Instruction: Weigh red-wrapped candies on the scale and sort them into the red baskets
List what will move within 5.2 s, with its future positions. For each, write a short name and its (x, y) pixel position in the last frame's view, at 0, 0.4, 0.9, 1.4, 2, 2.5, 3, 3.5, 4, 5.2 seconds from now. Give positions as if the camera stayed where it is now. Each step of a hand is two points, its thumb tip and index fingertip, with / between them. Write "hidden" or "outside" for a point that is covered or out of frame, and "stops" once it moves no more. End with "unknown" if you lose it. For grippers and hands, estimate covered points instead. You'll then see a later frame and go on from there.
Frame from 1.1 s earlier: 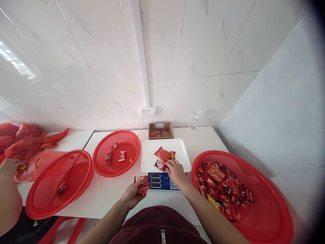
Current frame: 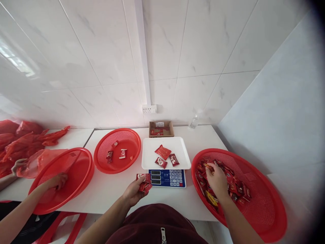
yellow wrapped candy: (212, 199) (212, 199) (212, 199) (212, 199) (212, 199) (212, 199) (212, 199) (212, 199) (212, 199) (209, 188)
dark red candy with white label: (161, 162) (161, 162) (161, 162) (161, 162) (161, 162) (161, 162) (151, 154) (158, 154) stops
dark red candy with white label: (174, 160) (174, 160) (177, 158) (150, 176) (174, 164) (173, 156) (172, 152) stops
dark red candy with white label: (142, 177) (140, 173) (135, 175) (147, 185) (142, 187) (135, 187) (137, 178) (156, 169) (166, 161) (165, 160)
small red candy packet: (145, 188) (143, 185) (137, 186) (148, 190) (143, 192) (135, 191) (138, 184) (142, 175) (137, 180) (145, 182)
left hand: (145, 175)/(148, 180) (143, 172)/(146, 176) (138, 173)/(141, 177) (152, 176)/(155, 177) (147, 176)/(150, 180) (139, 175)/(142, 178) (139, 176)/(141, 170) (146, 175)/(145, 161) (140, 180)/(141, 168) (149, 182)/(150, 181)
right hand: (207, 168)/(206, 164) (179, 165)/(179, 161) (180, 162)/(178, 158) (186, 174)/(184, 173) (175, 163)/(175, 167) (166, 164)/(166, 155) (158, 160)/(159, 155) (156, 170)/(156, 170) (168, 163)/(168, 158) unknown

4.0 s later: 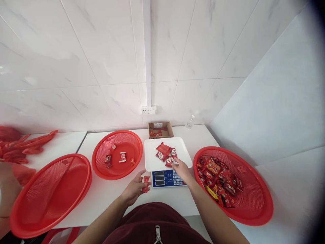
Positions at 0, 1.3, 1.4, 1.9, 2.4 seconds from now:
yellow wrapped candy: (212, 192) (210, 183) (210, 183) (178, 156) (169, 154)
small red candy packet: (145, 184) (155, 184) (154, 184) (148, 184) (145, 184)
left hand: (149, 183)/(146, 170) (160, 184)/(158, 183) (160, 183)/(158, 182) (152, 182)/(151, 180) (148, 183)/(148, 179)

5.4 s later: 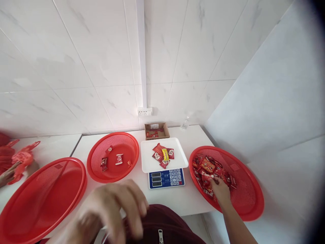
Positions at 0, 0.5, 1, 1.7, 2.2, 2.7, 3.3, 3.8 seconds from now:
red plastic basket: (44, 199) (44, 199) (44, 199) (44, 199) (42, 201) (54, 170) (84, 148) (101, 150)
red plastic basket: (113, 157) (113, 157) (113, 157) (113, 157) (113, 157) (108, 182) (37, 220) (29, 198)
right hand: (210, 177)/(211, 177) (168, 159)/(169, 156) (170, 158)/(168, 155) (167, 163)/(167, 156) (178, 169)/(180, 163) (178, 169)/(178, 163) (173, 169)/(173, 164) (172, 169)/(172, 164)

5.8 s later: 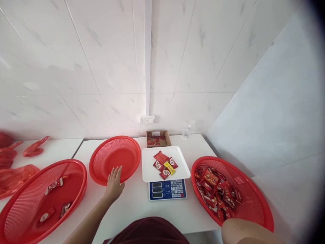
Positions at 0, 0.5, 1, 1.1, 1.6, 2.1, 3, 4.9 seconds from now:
yellow wrapped candy: (169, 167) (169, 167) (169, 167) (169, 167) (169, 165) (107, 183) stops
red plastic basket: (115, 160) (115, 160) (115, 165) (115, 167) stops
dark red candy with white label: (173, 163) (173, 163) (173, 163) (173, 163) (172, 161) (115, 158) stops
dark red candy with white label: (165, 174) (165, 174) (165, 174) (165, 174) (165, 174) (165, 174) (159, 164) (125, 173)
left hand: (119, 181)/(120, 167) (121, 181)/(122, 167) (124, 184)/(125, 185) (123, 186)/(123, 189) (127, 187)/(129, 185) (126, 193)/(131, 182) (125, 193)/(131, 183) unknown

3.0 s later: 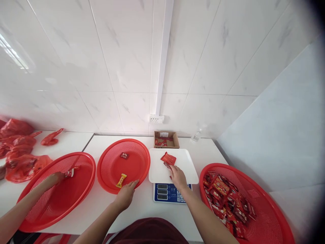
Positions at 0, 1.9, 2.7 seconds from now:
large red snack packet: (169, 159) (166, 158) (157, 182)
dark red candy with white label: (168, 165) (134, 169) (134, 169)
right hand: (170, 168)/(167, 166) (165, 165)/(164, 156) (160, 184)/(155, 179)

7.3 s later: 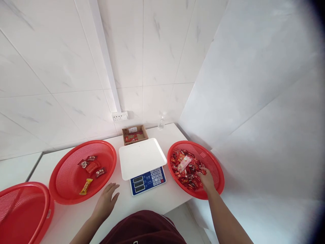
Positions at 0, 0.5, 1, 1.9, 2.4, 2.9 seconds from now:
red and white candy packet: (203, 171) (150, 183) (145, 179) (148, 165) (148, 161) (148, 161)
red patterned candy packet: hidden (149, 189) (139, 177) (129, 175) (137, 181) (139, 162)
small bright red candy: hidden (145, 178) (127, 178) (126, 183) (129, 187) (124, 195)
left hand: (117, 193)/(119, 187) (140, 179)/(144, 174) (128, 175)/(129, 175) (127, 175)/(127, 175) (135, 185)/(132, 185) (127, 189)/(125, 188)
right hand: (196, 172)/(198, 167) (151, 182)/(148, 174) (142, 173)/(140, 165) (146, 165)/(147, 161) (135, 181)/(136, 184) (145, 171)/(143, 162)

